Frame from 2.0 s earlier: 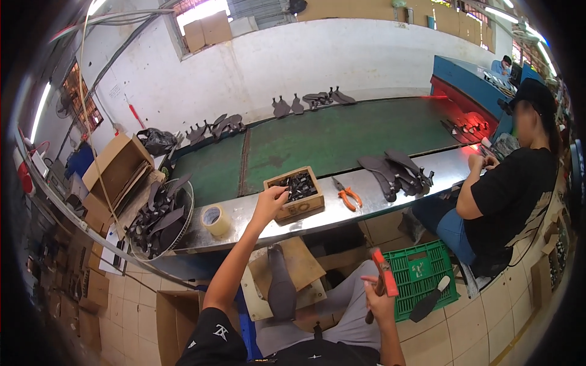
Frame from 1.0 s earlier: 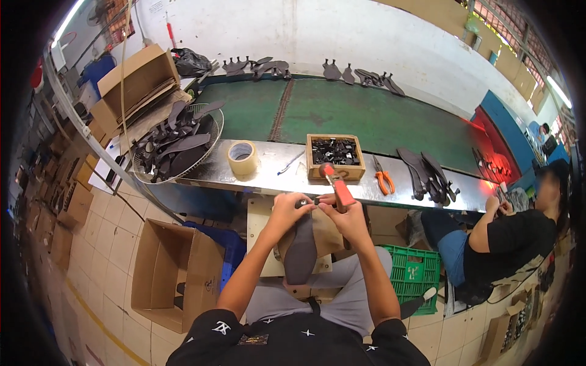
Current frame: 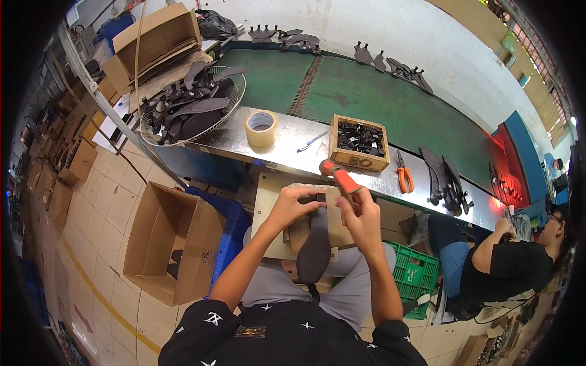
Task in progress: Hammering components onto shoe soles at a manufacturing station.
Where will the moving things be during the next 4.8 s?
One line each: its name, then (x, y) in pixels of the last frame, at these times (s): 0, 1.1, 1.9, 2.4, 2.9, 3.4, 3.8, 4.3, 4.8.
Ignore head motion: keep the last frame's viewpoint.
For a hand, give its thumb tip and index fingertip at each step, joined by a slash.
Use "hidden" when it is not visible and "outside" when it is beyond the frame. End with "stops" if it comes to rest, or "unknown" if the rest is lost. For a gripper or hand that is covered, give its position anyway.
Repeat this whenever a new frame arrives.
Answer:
red-headed hammer with wooden handle: (346, 188) (345, 212) (330, 225) (330, 225) (330, 225) (330, 225) (349, 243) (365, 260) (381, 289)
dark gray heeled shoe sole: (315, 243) (317, 245) (320, 326) (321, 317) (186, 101) hidden hidden hidden hidden
dark gray heeled shoe sole: hidden hidden hidden hidden (453, 180) (471, 175) (351, 262) (331, 228) (359, 238)
small black heel tip: (320, 198) hidden (343, 291) (341, 278) hidden hidden hidden hidden hidden
left hand: (319, 205)/(320, 192) (320, 215)/(322, 196) (335, 303)/(347, 304) (338, 290)/(344, 304) (167, 91)/(148, 96) (229, 111)/(201, 81) (341, 247)/(361, 209) (325, 181)/(316, 163) (349, 138)/(347, 137)
right hand: (340, 201)/(344, 191) (342, 228)/(347, 220) (350, 298)/(333, 285) (357, 270)/(328, 277) (466, 198)/(474, 200) (475, 175)/(481, 168) (356, 244)/(354, 222) (373, 281)/(377, 274) (370, 290)/(367, 287)

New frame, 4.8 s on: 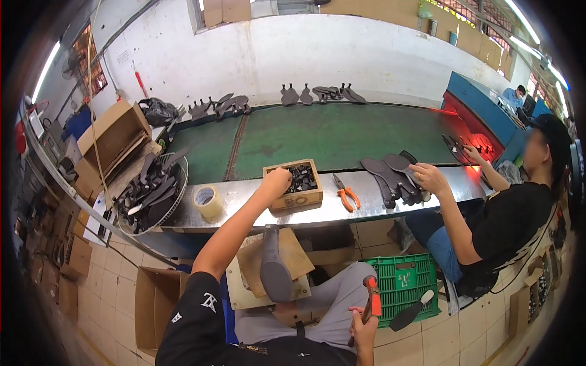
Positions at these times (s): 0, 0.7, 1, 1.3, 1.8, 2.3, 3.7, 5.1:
red-headed hammer with wooden handle: (368, 307) (366, 262) (368, 262) (366, 248) (346, 260) (286, 212) (306, 252) (282, 268)
dark gray heeled shoe sole: (274, 265) (274, 265) (274, 265) (274, 265) (274, 265) (278, 271) (282, 285) (250, 357)
small black heel tip: hidden hidden hidden (301, 242) (291, 283) (272, 230) (274, 247) (286, 337)
left hand: (287, 182)/(287, 182) (291, 188)/(288, 186) (291, 173)/(288, 171) (296, 250)/(301, 246) (269, 278)/(269, 278) (278, 235)/(273, 225) (279, 259)/(255, 224) (274, 350)/(289, 354)
right hand: (354, 311)/(350, 310) (348, 267)/(345, 265) (349, 267)/(344, 264) (337, 260)/(327, 256) (299, 288)/(298, 279) (280, 231)/(281, 225) (292, 277)/(292, 260) (281, 342)/(277, 328)

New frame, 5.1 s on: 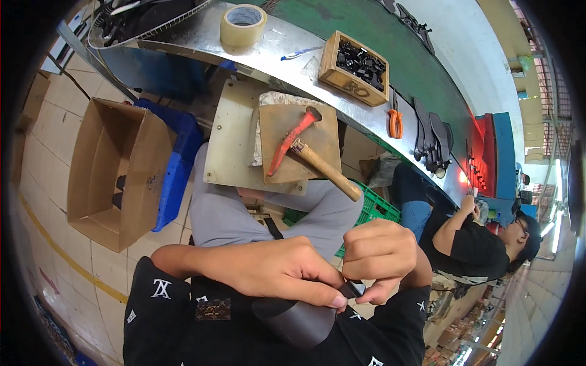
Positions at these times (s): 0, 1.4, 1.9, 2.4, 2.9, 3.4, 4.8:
red-headed hammer with wooden handle: (309, 156) (309, 156) (309, 156) (309, 156) (320, 172) (327, 182) (376, 205)
dark gray heeled shoe sole: (300, 318) (235, 40) hidden hidden hidden hidden hidden
dark gray heeled shoe sole: hidden hidden hidden (440, 143) (335, 120) (293, 173) (294, 162)
small black heel tip: (353, 288) outside hidden hidden hidden hidden hidden
left hand: (334, 306)/(333, 303) (219, 46)/(226, 24) (246, 31)/(242, 21) (275, 38)/(280, 16) (337, 129)/(357, 108) (324, 165)/(308, 101) (359, 47)/(354, 46)
right hand: (353, 299)/(344, 272) (374, 181)/(375, 154) (396, 204)/(392, 194) (444, 163)/(448, 164) (393, 220)/(385, 185) (342, 220)/(349, 204) (382, 193)/(375, 186)

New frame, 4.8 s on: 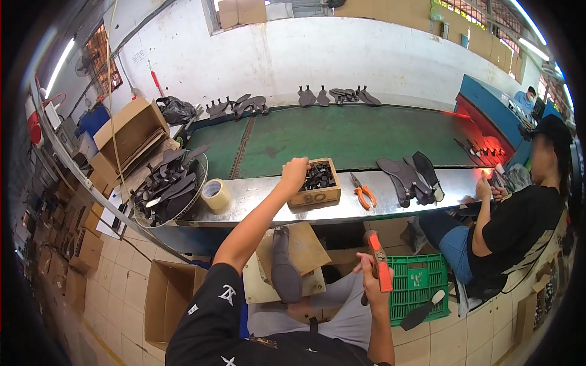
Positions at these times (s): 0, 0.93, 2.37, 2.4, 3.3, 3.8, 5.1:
red-headed hammer with wooden handle: (377, 267) (318, 220) (394, 264) (399, 267) (404, 286) (388, 263) (308, 232)
dark gray heeled shoe sole: (285, 267) (294, 268) (286, 268) (286, 268) (286, 268) (286, 268) (302, 277)
small black heel tip: hidden hidden hidden hidden hidden (331, 216) (289, 239)
left hand: (306, 164)/(304, 165) (291, 236)/(284, 218) (326, 255)/(326, 243) (330, 255)/(330, 242) (318, 179)/(316, 175) (323, 217)/(325, 212) (294, 245)/(290, 238)
right hand: (364, 257)/(359, 255) (298, 229)/(302, 225) (377, 254)/(369, 253) (383, 258)/(375, 257) (393, 276)/(387, 278) (366, 255)/(363, 243) (296, 238)/(294, 230)

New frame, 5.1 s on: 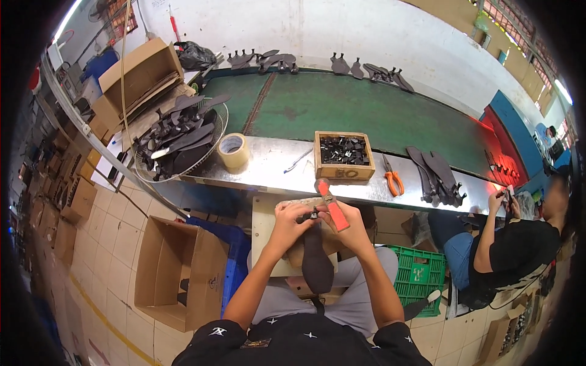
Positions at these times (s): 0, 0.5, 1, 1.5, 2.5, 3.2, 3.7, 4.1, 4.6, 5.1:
red-headed hammer with wooden handle: (333, 210) (322, 224) (348, 235) (329, 224) (342, 214) (324, 237) stops
dark gray heeled shoe sole: (316, 256) (320, 261) (320, 258) (321, 260) (322, 271) (327, 335) (349, 300) (239, 164) (208, 132) (208, 132)
small black heel tip: (312, 215) (305, 221) (315, 217) (315, 224) (314, 237) (342, 295) (372, 262) (258, 114) hidden hidden
left hand: (314, 221)/(311, 213) (314, 225)/(311, 213) (316, 227)/(316, 215) (313, 225)/(314, 210) (313, 246)/(311, 238) (338, 307)/(345, 315) (333, 307)/(343, 289) (227, 164)/(229, 153) (205, 180)/(199, 170) (271, 238)/(260, 210)
right hand: (323, 216)/(321, 207) (325, 227)/(322, 215) (339, 235)/(339, 221) (322, 230)/(325, 232) (335, 220)/(340, 216) (348, 301)/(329, 288) (378, 262)/(376, 251) (385, 256)/(387, 247) (422, 230)/(422, 227) (420, 160)/(418, 166)

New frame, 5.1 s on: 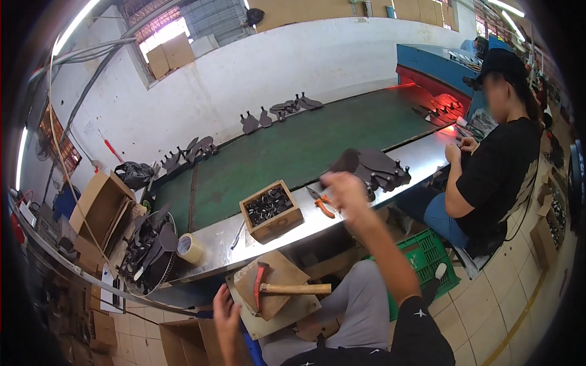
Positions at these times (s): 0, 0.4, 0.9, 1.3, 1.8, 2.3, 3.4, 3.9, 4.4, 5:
red-headed hammer with wooden handle: (279, 288) (273, 285) (385, 290) (390, 303) (376, 279) (379, 263) (282, 241) (267, 270) (285, 258) (289, 265)
dark gray heeled shoe sole: (342, 167) (202, 310) (267, 298) (268, 296) (268, 296) (268, 296) (287, 298) (296, 304) stops
small black heel tip: hidden hidden hidden hidden hidden (263, 218) (265, 265) (268, 268) (270, 272) (274, 272)
left hand: (240, 304)/(223, 286) (220, 303)/(195, 288) (267, 259)/(246, 246) (273, 205)/(271, 201) (277, 204)/(275, 201) (271, 218)/(259, 221) (271, 269)/(265, 264) (273, 276)/(267, 269) (273, 275)/(269, 267) (281, 279)/(252, 255)
right hand: (325, 177)/(329, 182) (270, 287)/(267, 259) (370, 303)/(368, 298) (375, 312)/(372, 313) (360, 289)/(356, 289) (355, 274)/(351, 271) (272, 266)/(273, 260) (275, 273)/(269, 267) (283, 284)/(283, 273) (286, 294)/(284, 277)

